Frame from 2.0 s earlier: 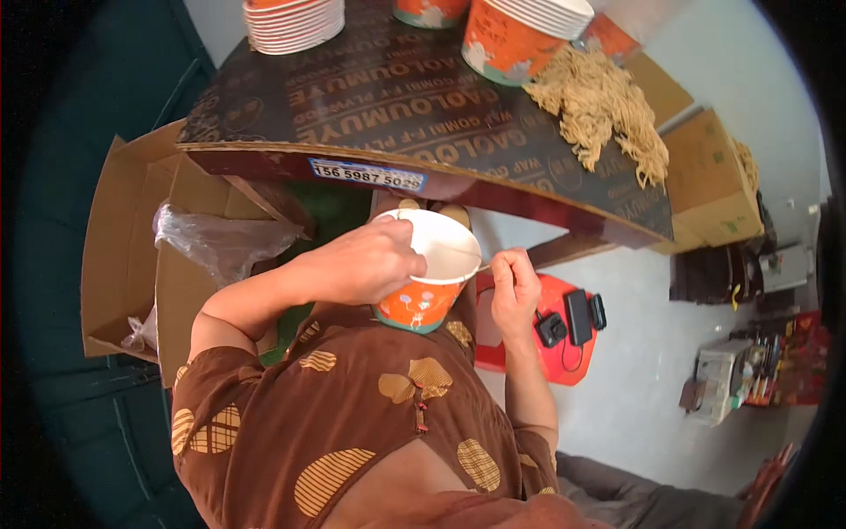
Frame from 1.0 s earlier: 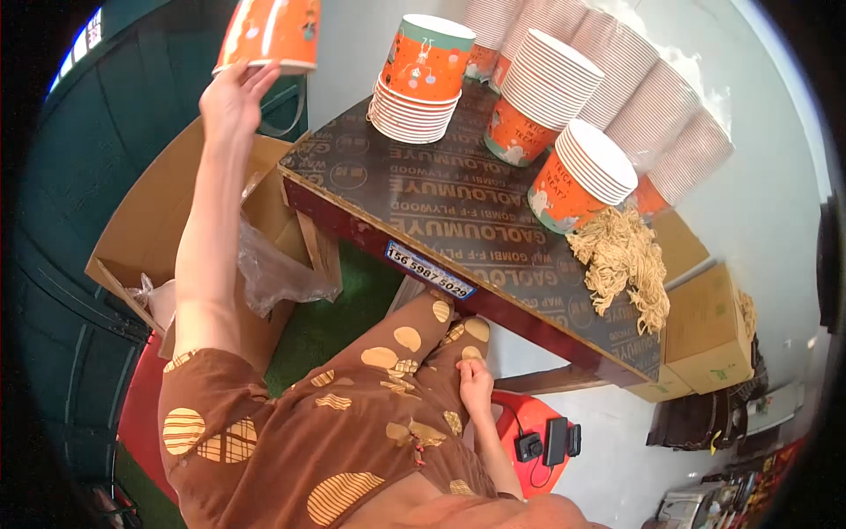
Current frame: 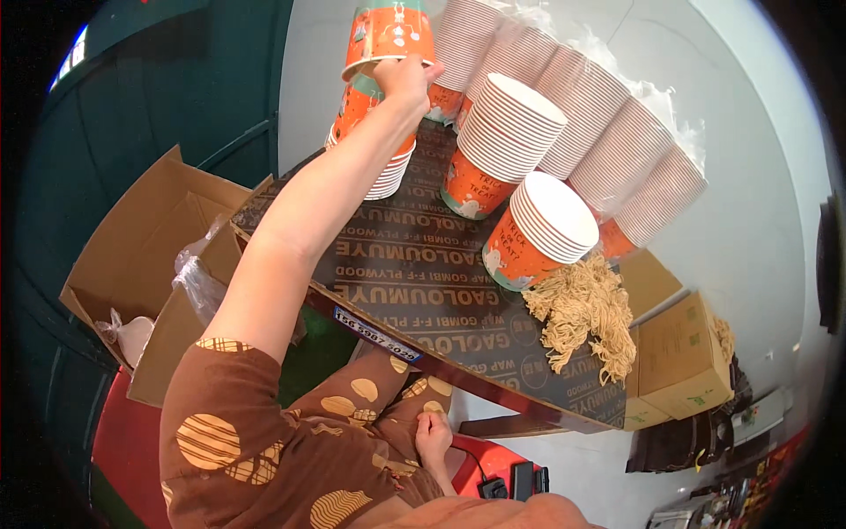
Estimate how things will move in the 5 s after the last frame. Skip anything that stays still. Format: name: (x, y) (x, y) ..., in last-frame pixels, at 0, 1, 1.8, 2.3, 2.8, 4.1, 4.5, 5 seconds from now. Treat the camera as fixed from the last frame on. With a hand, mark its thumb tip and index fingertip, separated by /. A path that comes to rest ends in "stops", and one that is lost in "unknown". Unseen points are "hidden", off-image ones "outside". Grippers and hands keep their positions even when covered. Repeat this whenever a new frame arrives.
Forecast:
orange Halloween paper bucket: (390, 36) (392, 111) stops
left hand: (419, 56)/(413, 56) (402, 123)/(408, 121) (391, 92)/(386, 61) (461, 250)/(454, 246) (461, 251)/(469, 234) (388, 192)/(373, 175) (544, 233)/(556, 138) (408, 88)/(354, 42)

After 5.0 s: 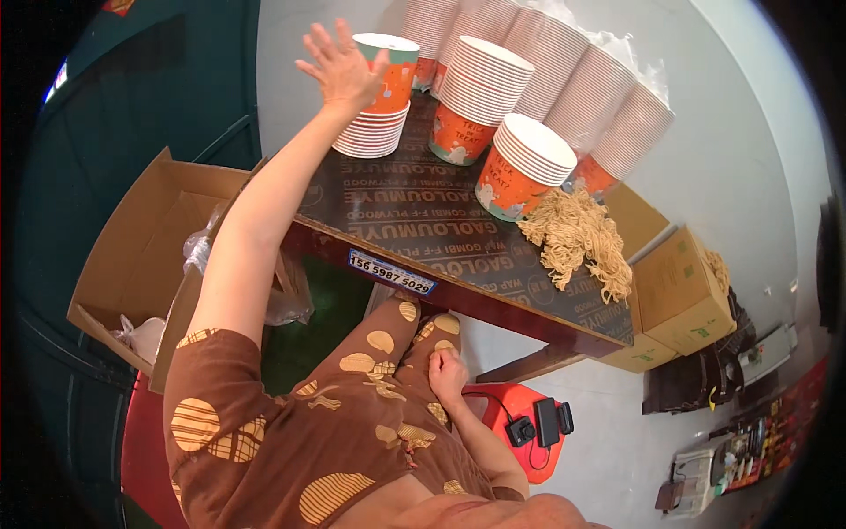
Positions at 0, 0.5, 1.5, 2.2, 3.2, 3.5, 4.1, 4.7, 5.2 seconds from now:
clear plastic bag: (278, 294) (278, 294) (278, 294) (234, 290) (252, 268) (307, 205) stops
left hand: (392, 54)/(341, 20) (391, 82)/(345, 58) (343, 284)/(338, 289) (199, 240)/(193, 248) (237, 216)/(237, 217) (342, 208)/(352, 207) (517, 269)/(508, 263) (508, 277)/(498, 268) (505, 136)/(510, 131)
right hand: (435, 354)/(436, 354) (437, 356)/(439, 359) (445, 356)/(442, 359) (439, 355)/(438, 358) (436, 358)/(437, 359) (438, 359)/(437, 362) (529, 334)/(530, 334) (572, 273)/(574, 267) (572, 274)/(572, 268)

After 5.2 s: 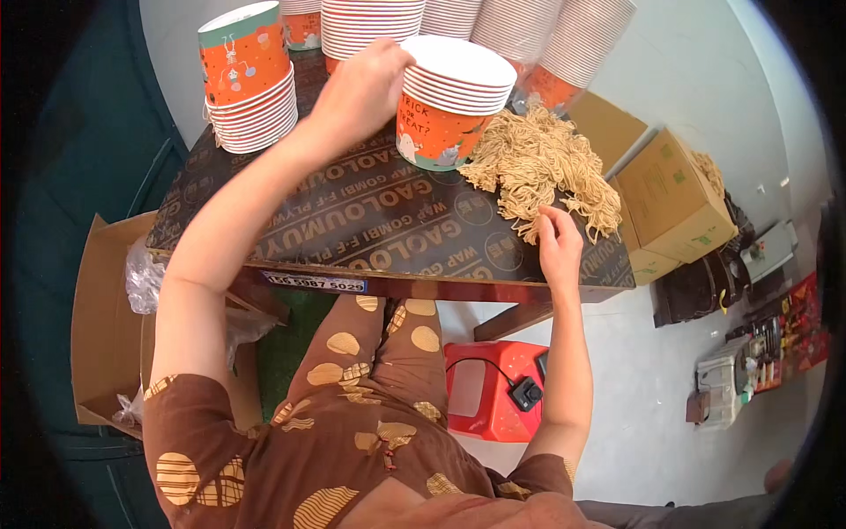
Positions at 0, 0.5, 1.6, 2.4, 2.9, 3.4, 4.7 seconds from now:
orange Halloween paper bucket: (457, 63) (456, 63) (440, 69) (442, 70) (470, 24) (378, 273) (385, 376)
short stack of orange paper buckets: (447, 112) (448, 110) (430, 118) (430, 126) (428, 136) stops
left hand: (402, 69)/(409, 60) (418, 30)/(420, 29) (383, 49)/(380, 53) (390, 37)/(390, 45) outside (307, 154)/(332, 141) (355, 367)/(377, 346)
right hand: (544, 217)/(543, 208) (541, 217)/(537, 213) (531, 218)/(529, 219) (532, 219)/(530, 221) (531, 216)/(530, 221) (555, 220)/(550, 215) (443, 366)/(454, 361)

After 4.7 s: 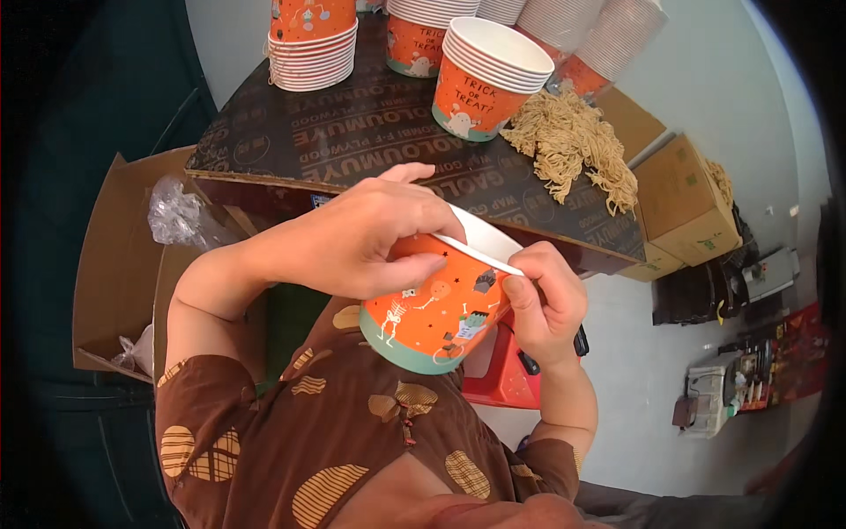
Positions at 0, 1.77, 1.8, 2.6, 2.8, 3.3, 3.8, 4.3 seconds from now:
orange Halloween paper bucket: (436, 294) (414, 365) (415, 364) (423, 359) (424, 346) (418, 308) (405, 315) (403, 302)
left hand: (426, 267)/(451, 246) (425, 337)/(423, 313) (425, 337)/(424, 312) (430, 333)/(432, 308) (424, 320)/(423, 294) (417, 294)/(416, 285) (417, 237)/(438, 261) (308, 223)/(342, 234)
right hand: (502, 277)/(509, 275) (466, 322)/(441, 332) (467, 324)/(442, 333) (454, 334)/(442, 332) (463, 292)/(456, 293) (457, 265)/(451, 264) (431, 271)/(431, 267) (440, 289)/(436, 298)

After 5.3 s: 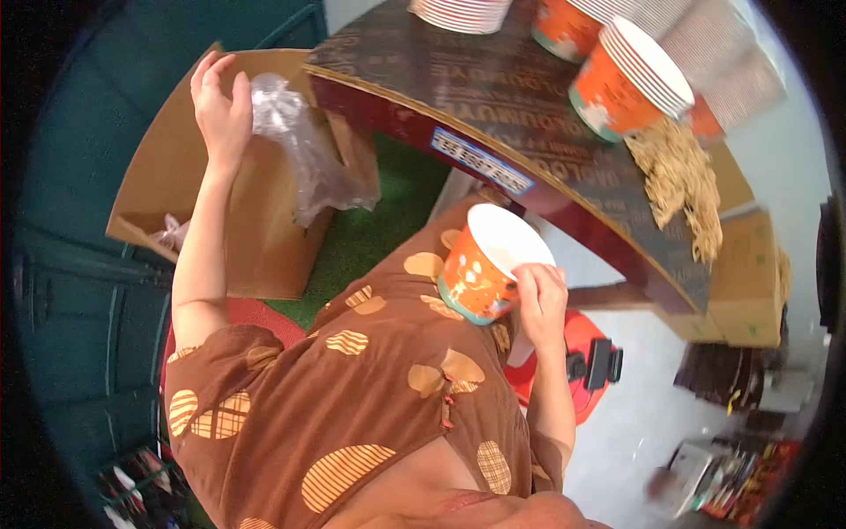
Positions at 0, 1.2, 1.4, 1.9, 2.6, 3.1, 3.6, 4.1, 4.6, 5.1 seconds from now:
orange Halloween paper bucket: (490, 266) (479, 277) (475, 262) (459, 243) (484, 258) (485, 256) stops
left hand: (241, 74)/(235, 59) (467, 210)/(471, 224) (459, 211)/(470, 223) (440, 183)/(439, 197) (477, 253)/(474, 259) (483, 254)/(475, 261) (484, 265)/(492, 255) (478, 281)/(487, 270) (469, 279)/(475, 276) (468, 280)/(473, 275)
right hand: (523, 273)/(520, 277) (669, 254)/(669, 253) (667, 235)/(669, 232) (665, 209)/(665, 207) (663, 200)/(664, 194) (642, 199)/(645, 196) (566, 241)/(571, 231) (660, 208)/(668, 199) (682, 191)/(688, 189) (683, 194)/(685, 193)

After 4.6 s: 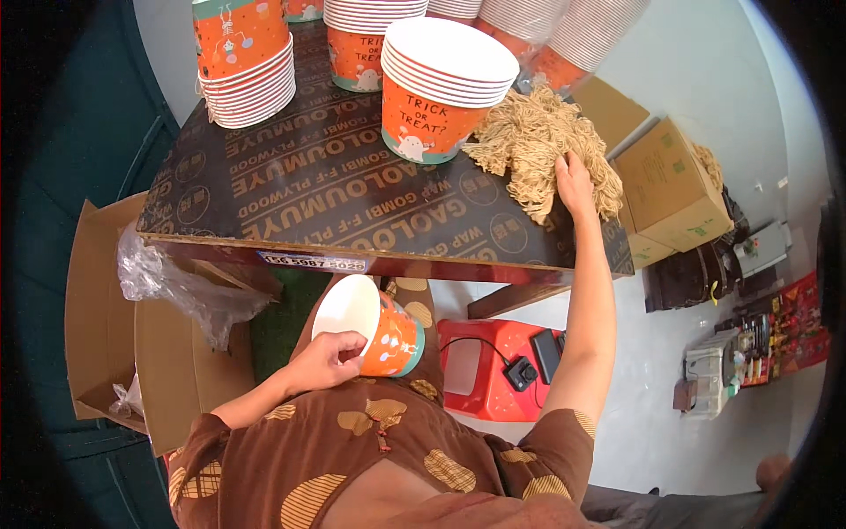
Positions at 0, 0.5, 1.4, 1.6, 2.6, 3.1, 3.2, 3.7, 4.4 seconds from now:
orange Halloween paper bucket: (369, 328) (368, 327) (368, 330) (368, 329) (355, 341) (355, 344) (362, 343) (372, 339) (367, 339)
piece of tan twine: hidden hidden (470, 261) (469, 295) (455, 301) (451, 307) (448, 310) (454, 303) (442, 352)
left hand: (360, 362)/(366, 356) (360, 364)/(364, 356) (359, 365)/(364, 357) (357, 355)/(361, 349) (324, 374)/(333, 370) (352, 332)/(342, 329) (367, 336)/(352, 331) (369, 333)/(361, 330) (360, 342)/(353, 341)
right hand: (557, 157)/(565, 150) (557, 162)/(560, 160) (427, 284)/(431, 281) (423, 321)/(426, 320) (391, 339)/(391, 339) (381, 343)/(380, 338) stops

